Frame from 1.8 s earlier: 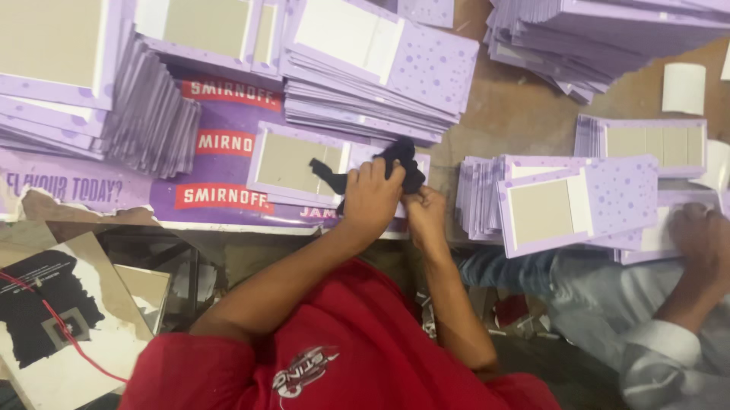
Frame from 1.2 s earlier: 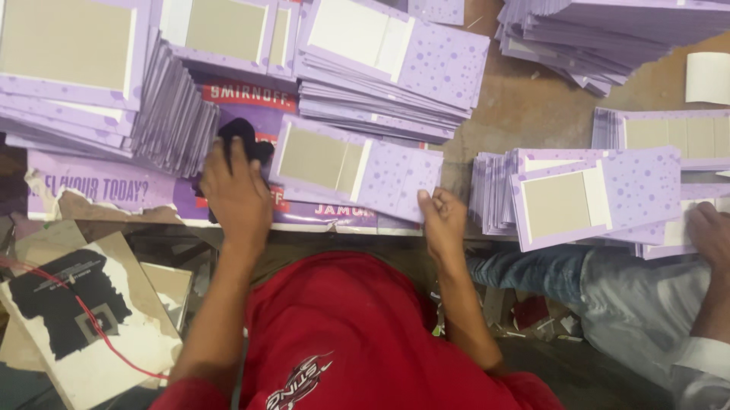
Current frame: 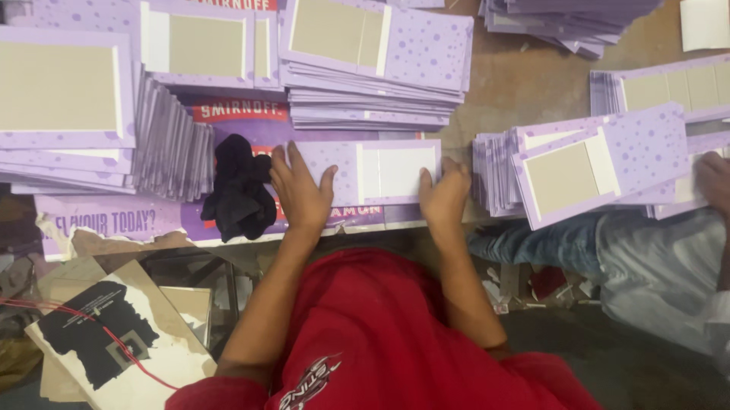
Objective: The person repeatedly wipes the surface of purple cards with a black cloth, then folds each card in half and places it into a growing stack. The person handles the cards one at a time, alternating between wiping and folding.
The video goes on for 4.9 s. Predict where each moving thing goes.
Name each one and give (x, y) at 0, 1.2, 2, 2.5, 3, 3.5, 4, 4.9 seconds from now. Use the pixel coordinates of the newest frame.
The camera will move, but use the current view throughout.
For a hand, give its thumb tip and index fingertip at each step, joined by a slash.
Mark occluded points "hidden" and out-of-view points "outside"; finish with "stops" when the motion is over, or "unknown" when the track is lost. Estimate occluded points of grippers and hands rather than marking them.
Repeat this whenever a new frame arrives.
purple dotted card with white panel: (359, 173) (360, 173) (365, 178) (367, 187) (362, 148) (333, 152) (345, 181) (351, 177)
left hand: (334, 171)/(290, 144) (334, 173)/(317, 141) (341, 179)/(321, 149) (340, 188)/(321, 159) (335, 196)/(329, 186) (360, 241)/(353, 228) (376, 212)/(385, 212) (370, 216)/(359, 149)
right hand: (425, 173)/(442, 161) (412, 165)/(450, 149) (370, 220)/(385, 145) (372, 219)/(397, 152) (401, 194)/(382, 176) (403, 205)/(393, 157) (375, 168)/(361, 141) (405, 193)/(426, 176)

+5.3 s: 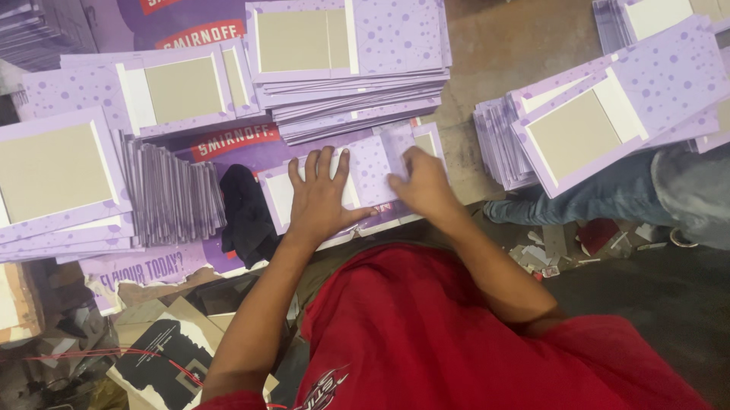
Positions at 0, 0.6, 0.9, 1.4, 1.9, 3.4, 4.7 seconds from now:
black cloth: (246, 214) (246, 214) (246, 214) (246, 214) (239, 200) (239, 215) (367, 162)
purple dotted card with white panel: (342, 182) (340, 185) (341, 185) (341, 189) (342, 181) (353, 175) (356, 157)
left hand: (377, 215)/(343, 153) (370, 223)/(329, 147) (367, 228)/(334, 150) (368, 231)/(351, 148) (262, 219)/(229, 203) (282, 230)/(241, 217) (418, 163)/(389, 137)
right hand: (391, 178)/(404, 167) (391, 166)/(376, 153) (402, 156)/(381, 147) (438, 132)/(396, 141) (405, 170)/(412, 151) (410, 165)/(408, 157) (432, 155)/(426, 164)

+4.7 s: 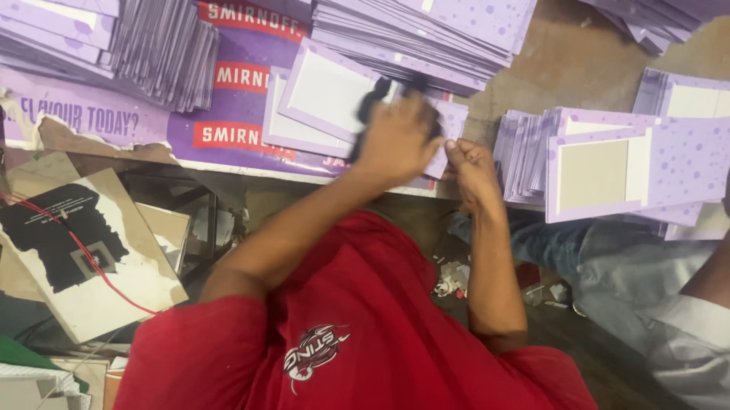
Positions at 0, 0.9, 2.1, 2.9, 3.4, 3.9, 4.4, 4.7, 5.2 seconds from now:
black cloth: (390, 114) (400, 121) (246, 91) (262, 64) (237, 56) stops
purple dotted card with white panel: (374, 110) (366, 113) (338, 121) (348, 127) (365, 115) (346, 105) outside outside outside
left hand: (438, 140)/(423, 101) (427, 137)/(427, 119) (268, 91)/(260, 77) (284, 78)/(277, 62) (375, 75)/(363, 37) (389, 118)/(382, 62) outside (424, 33)/outside outside
right hand: (448, 144)/(436, 151) (438, 141)/(439, 160) (406, 152)/(393, 141) (432, 162)/(422, 163) (441, 130)/(443, 124) (410, 128)/(421, 106) (558, 50)/(573, 15) (519, 25)/(532, 16) (511, 12)/(506, 15)

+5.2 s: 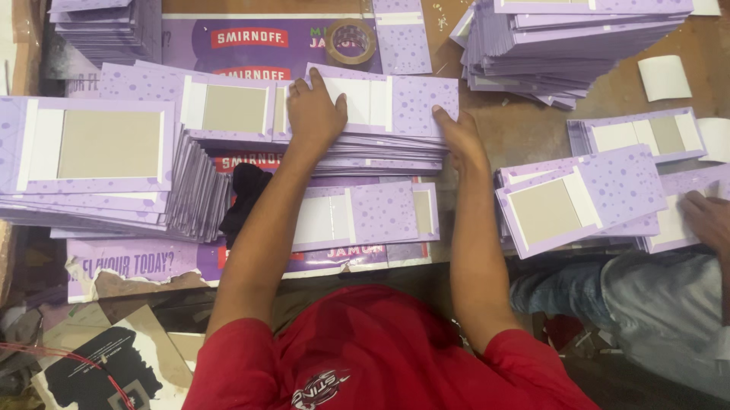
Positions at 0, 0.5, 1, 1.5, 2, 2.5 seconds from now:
left hand: (340, 99)/(307, 71) (324, 180)/(297, 163) (367, 230)/(356, 178) (370, 245)/(358, 189) (371, 250)/(350, 182) (357, 250)/(348, 191)
right hand: (435, 110)/(433, 110) (417, 171)/(458, 155) (393, 217)/(415, 202) (376, 212)/(389, 208) (390, 206)/(385, 195) (360, 218)/(356, 200)

